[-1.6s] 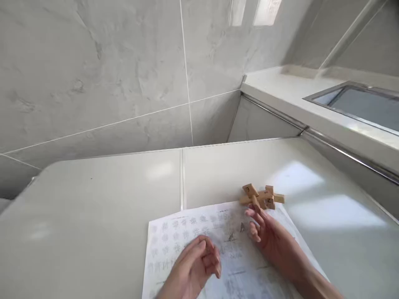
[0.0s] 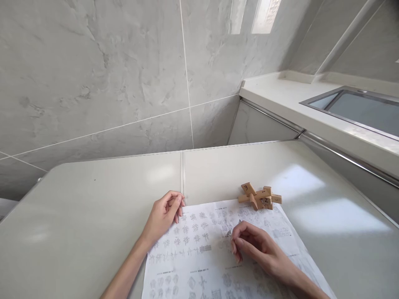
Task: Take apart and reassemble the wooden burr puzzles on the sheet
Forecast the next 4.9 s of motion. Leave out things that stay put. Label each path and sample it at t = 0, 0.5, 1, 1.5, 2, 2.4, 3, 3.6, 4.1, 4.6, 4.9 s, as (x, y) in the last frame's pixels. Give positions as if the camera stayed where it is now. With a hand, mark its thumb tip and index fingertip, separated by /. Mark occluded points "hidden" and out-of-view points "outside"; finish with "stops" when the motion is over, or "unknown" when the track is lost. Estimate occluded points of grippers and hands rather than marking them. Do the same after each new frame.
light wooden block burr puzzle: (267, 198) (267, 198) (267, 198) (267, 198) (267, 196) (281, 195) (249, 249) (234, 244) (234, 252) (233, 242) (231, 238)
left hand: (183, 196)/(185, 204) (185, 197)/(186, 205) (185, 198)/(185, 209) (185, 198)/(185, 209) (185, 198)/(185, 207) (185, 198)/(187, 206) (259, 294)/(242, 227) (248, 285)/(235, 230) (250, 294)/(235, 250) (247, 271)/(230, 235) (246, 263)/(229, 233)
right hand: (237, 238)/(236, 247) (242, 229)/(242, 237) (278, 212)/(285, 231) (293, 198)/(289, 194) (284, 196)/(281, 194) (302, 195)/(303, 206) (281, 245)/(267, 258) (244, 248)/(232, 251) (233, 266)/(235, 275) (234, 245)/(234, 246) (238, 238)/(231, 240)

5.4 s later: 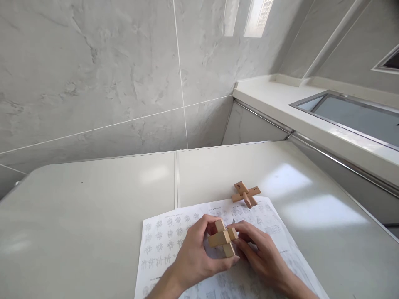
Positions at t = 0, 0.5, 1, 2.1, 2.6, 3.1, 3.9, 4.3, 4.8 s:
light wooden block burr puzzle: (224, 238) (225, 237) (226, 238) (173, 256) (164, 285) (150, 271) (165, 238) (164, 238) (160, 237)
left hand: (240, 262)/(225, 232) (246, 267)/(229, 229) (229, 254)/(227, 224) (167, 267)/(172, 264) (156, 269)/(166, 269) (146, 249)/(146, 253) (158, 255)/(151, 256) (171, 252)/(173, 227) (163, 242)/(166, 223)
right hand: (235, 236)/(226, 235) (235, 237)/(227, 235) (236, 238)/(229, 238) (182, 263)/(182, 266) outside outside (180, 240)/(185, 249) (186, 257)/(189, 268) (218, 244)/(222, 257)

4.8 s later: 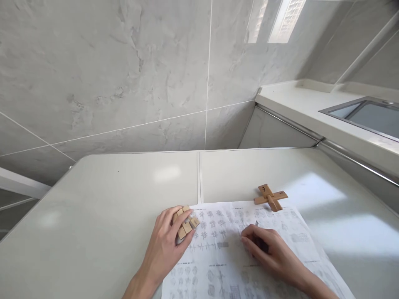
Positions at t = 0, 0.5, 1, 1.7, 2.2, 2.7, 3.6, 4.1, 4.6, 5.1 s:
brown numbered slat burr puzzle: (271, 198) (271, 198) (271, 198) (273, 196) (257, 228) (236, 271) (240, 263) (241, 270) (241, 267) (242, 274)
left hand: (188, 228)/(193, 212) (196, 227)/(192, 204) (228, 244)/(227, 252) (225, 245)/(227, 251) (235, 264)/(226, 234) outside/(238, 241) outside/(231, 231) outside/(238, 237) outside/(236, 235) outside/(240, 236)
right hand: (242, 237)/(246, 251) (252, 229)/(253, 243) (263, 214)/(259, 227) (275, 201)/(274, 213) unknown

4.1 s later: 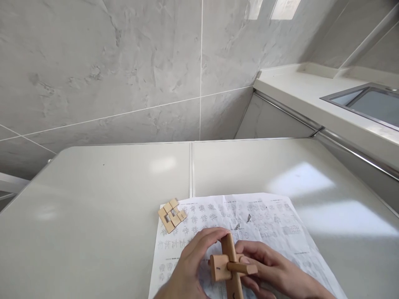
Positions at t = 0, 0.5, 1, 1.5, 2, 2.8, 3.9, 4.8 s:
brown numbered slat burr puzzle: (230, 266) (230, 263) (232, 269) (227, 259) (228, 259) (227, 262) (230, 260) (217, 242)
left hand: outside/(228, 236) outside/(226, 233) outside/(229, 236) outside/(227, 233) outside/(227, 232) outside/(229, 234) outside/(228, 233) (204, 258)/(228, 233)
right hand: (238, 259)/(237, 271) (239, 256)/(238, 268) (238, 256)/(237, 270) (244, 265)/(237, 256) (242, 255)/(238, 256) (243, 261)/(240, 262) (238, 269)/(231, 253) (240, 230)/(235, 219)

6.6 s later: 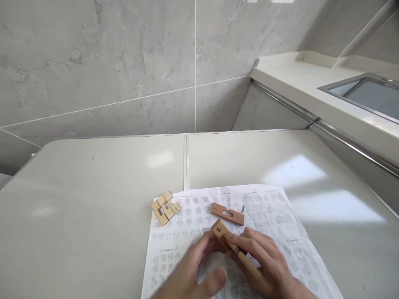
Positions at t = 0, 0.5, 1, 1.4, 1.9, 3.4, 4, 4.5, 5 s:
brown numbered slat burr puzzle: (234, 248) (230, 250) (228, 248) (219, 256) (225, 251) (226, 242) (227, 245) (229, 251) (175, 251)
left hand: (225, 273)/(228, 234) (229, 262)/(232, 268) (227, 258)/(231, 263) (224, 260)/(220, 253) (222, 254)/(222, 257) (227, 261)/(218, 260) (235, 275)/(229, 230) (238, 285)/(233, 232) (182, 265)/(172, 233)
right hand: (235, 245)/(223, 240) (232, 259)/(220, 263) (233, 256)/(224, 262) (258, 205)/(251, 212) (249, 207)/(241, 203) (234, 226)/(223, 222) (236, 222)/(228, 215) (240, 228)/(227, 217) (235, 233)/(227, 220)

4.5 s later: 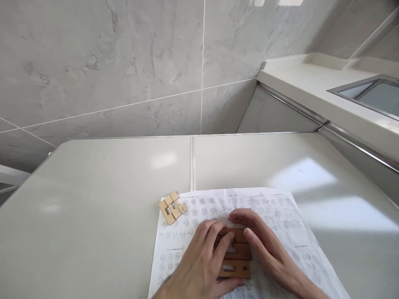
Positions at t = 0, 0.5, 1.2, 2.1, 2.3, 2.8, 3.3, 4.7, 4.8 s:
light wooden block burr puzzle: (173, 208) (173, 208) (173, 208) (173, 208) (173, 208) (173, 208) (173, 208) (166, 200) (172, 203)
brown numbered slat burr puzzle: (236, 252) (182, 250) (174, 247) stops
left hand: (244, 287)/(240, 234) (188, 264)/(179, 232) (150, 195)/(150, 189) (156, 186)/(157, 187) (156, 187)/(157, 188) (157, 186)/(158, 187) (154, 192)/(155, 189) (176, 204)/(169, 186) (183, 208)/(176, 187)
right hand: (247, 230)/(234, 218) (242, 234)/(234, 221) (241, 230)/(233, 224) (239, 234)/(232, 241) (238, 234)/(231, 240) stops

